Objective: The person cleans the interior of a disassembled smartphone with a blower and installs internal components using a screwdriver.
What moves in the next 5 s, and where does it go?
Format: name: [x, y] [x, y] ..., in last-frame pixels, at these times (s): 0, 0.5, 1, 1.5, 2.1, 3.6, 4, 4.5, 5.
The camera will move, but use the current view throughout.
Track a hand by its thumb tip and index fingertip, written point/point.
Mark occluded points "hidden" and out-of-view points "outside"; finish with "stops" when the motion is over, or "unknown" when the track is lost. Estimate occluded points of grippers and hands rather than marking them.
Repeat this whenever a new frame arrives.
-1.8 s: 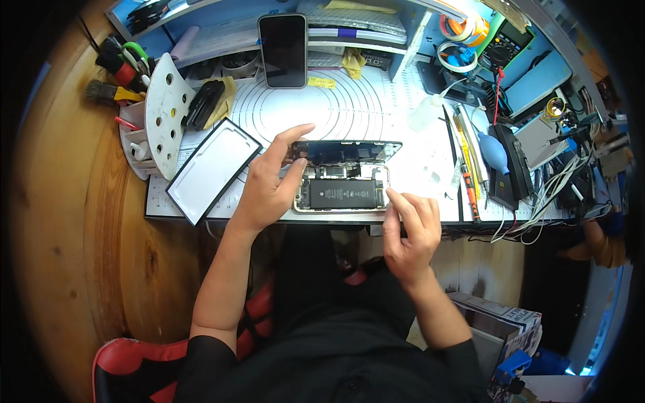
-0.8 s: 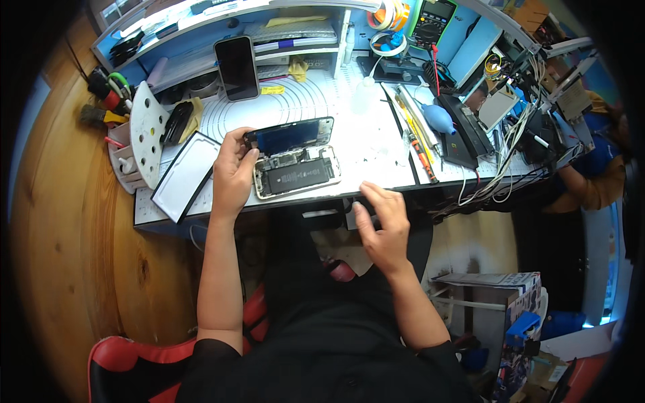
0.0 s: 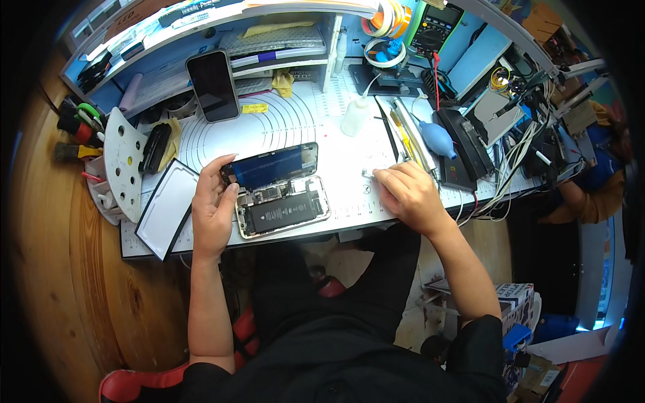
small metal cover plate: [368, 172] [303, 195] [268, 193] [262, 196] [266, 195] [276, 191] stops
left hand: [234, 186]/[231, 155] [239, 188]/[236, 155] [243, 191]/[243, 161] [251, 195]/[243, 162] [248, 196]/[241, 161] [261, 201]/[243, 164] stops
right hand: [384, 192]/[378, 175] [325, 209]/[312, 196] [294, 209]/[279, 194] [288, 221]/[274, 200] [285, 213]/[277, 196] [286, 217]/[280, 194] [286, 218]/[282, 194] [283, 220]/[275, 194] [296, 221]/[288, 201]

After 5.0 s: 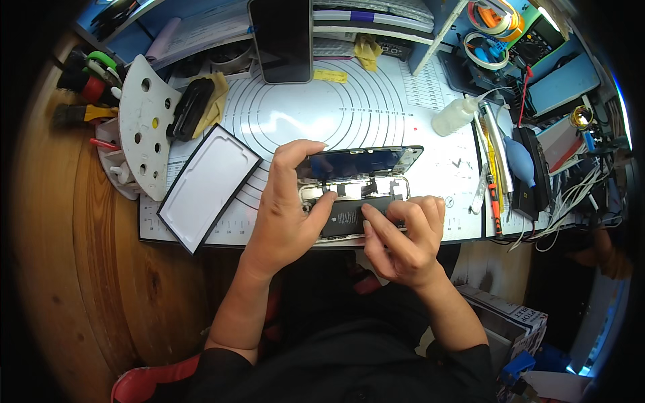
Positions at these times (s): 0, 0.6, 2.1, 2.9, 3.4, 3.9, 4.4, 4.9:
orange and black screwdriver: [495, 204] [495, 204] [495, 204] [495, 204] [486, 203] [487, 204] [486, 203] [528, 217]
left hand: [327, 194]/[316, 145] [325, 193]/[314, 144] [330, 191]/[317, 144] [321, 190]/[306, 142] [317, 187]/[298, 138] stops
right hand: [367, 225]/[366, 203] [367, 219]/[365, 196] [375, 207]/[367, 190] [363, 218]/[366, 196] [491, 218]/[500, 219] [485, 218]/[495, 221] [486, 218]/[495, 221] [535, 222]/[543, 218]

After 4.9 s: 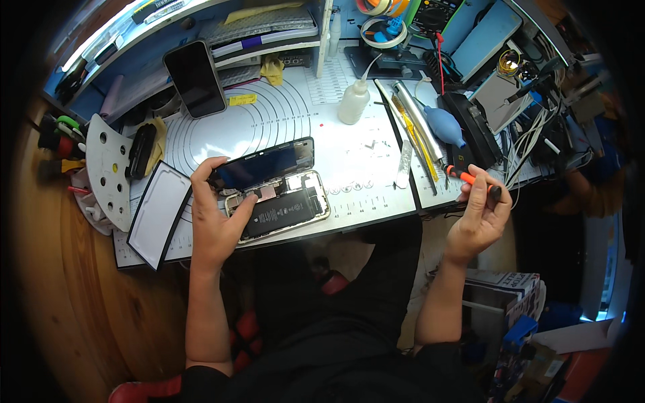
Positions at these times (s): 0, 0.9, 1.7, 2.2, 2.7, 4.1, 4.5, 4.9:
orange and black screwdriver: [468, 178] [430, 160] [429, 161] [428, 161] [418, 169] [305, 181] stops
left hand: [248, 197]/[222, 157] [250, 202]/[222, 161] [251, 201]/[223, 161] [253, 201]/[227, 161] [232, 186]/[223, 155] [261, 200]/[253, 191] stops
right hand: [475, 181]/[483, 174] [416, 159]/[466, 142] unknown

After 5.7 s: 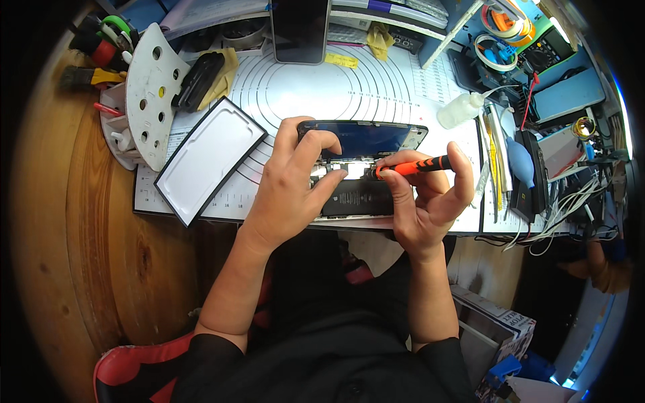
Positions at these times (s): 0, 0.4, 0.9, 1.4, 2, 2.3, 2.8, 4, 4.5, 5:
orange and black screwdriver: [408, 167] [384, 161] [387, 156] [385, 159] [382, 156] [485, 186] [495, 191] [417, 174] [411, 174] [413, 170]
left hand: [339, 174]/[332, 149] [337, 171]/[334, 146] [338, 170]/[336, 145] [338, 169]/[336, 145] [343, 175]/[335, 146] [333, 173]/[325, 149] [328, 168]/[324, 149] [345, 184]/[344, 167] [339, 179]/[339, 170] [339, 180]/[338, 169]
right hand: [385, 175]/[446, 141] [376, 169]/[397, 130] [377, 164]/[385, 106] [384, 164]/[384, 111] [378, 167]/[378, 110] [468, 185]/[530, 175] [487, 190]/[522, 191] [412, 177]/[466, 147] [404, 178]/[460, 145] unknown

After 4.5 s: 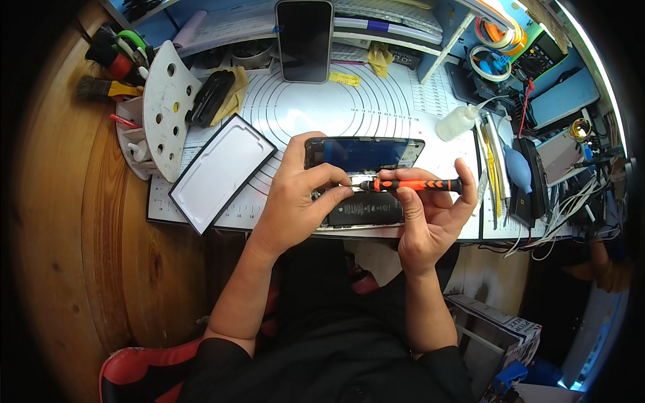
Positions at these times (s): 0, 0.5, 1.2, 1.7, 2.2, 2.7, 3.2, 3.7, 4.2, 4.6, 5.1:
orange and black screwdriver: [409, 185] [411, 181] [414, 175] [408, 174] [389, 158] [388, 157] [387, 158] [391, 165] [390, 160] [394, 173] [393, 172]

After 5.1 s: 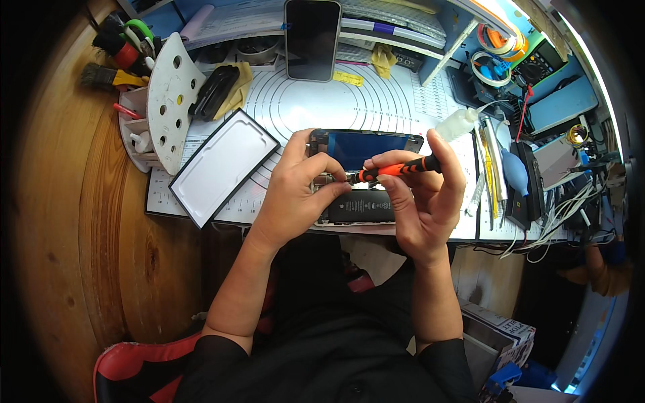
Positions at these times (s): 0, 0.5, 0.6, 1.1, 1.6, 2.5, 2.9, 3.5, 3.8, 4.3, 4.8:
orange and black screwdriver: [395, 169] [392, 170] [392, 170] [391, 171] [392, 171] [393, 175] [377, 166] [376, 167] [378, 167] [378, 165] [482, 186]
left hand: [348, 190]/[340, 177] [348, 191]/[340, 178] [348, 191]/[340, 178] [346, 189]/[338, 178] [347, 190]/[339, 177] [331, 179]/[340, 162] [329, 175]/[339, 161] [329, 176]/[339, 161] [328, 176]/[339, 162] [328, 176]/[338, 162] [325, 175]/[333, 164]
right hand: [381, 179]/[421, 129] [379, 179]/[418, 131] [379, 179]/[417, 131] [380, 179]/[418, 132] [379, 180]/[418, 132] [386, 182]/[412, 136] [370, 176]/[376, 126] [372, 175]/[368, 125] [372, 177]/[372, 123] [376, 173]/[375, 122] [476, 189]/[523, 176]

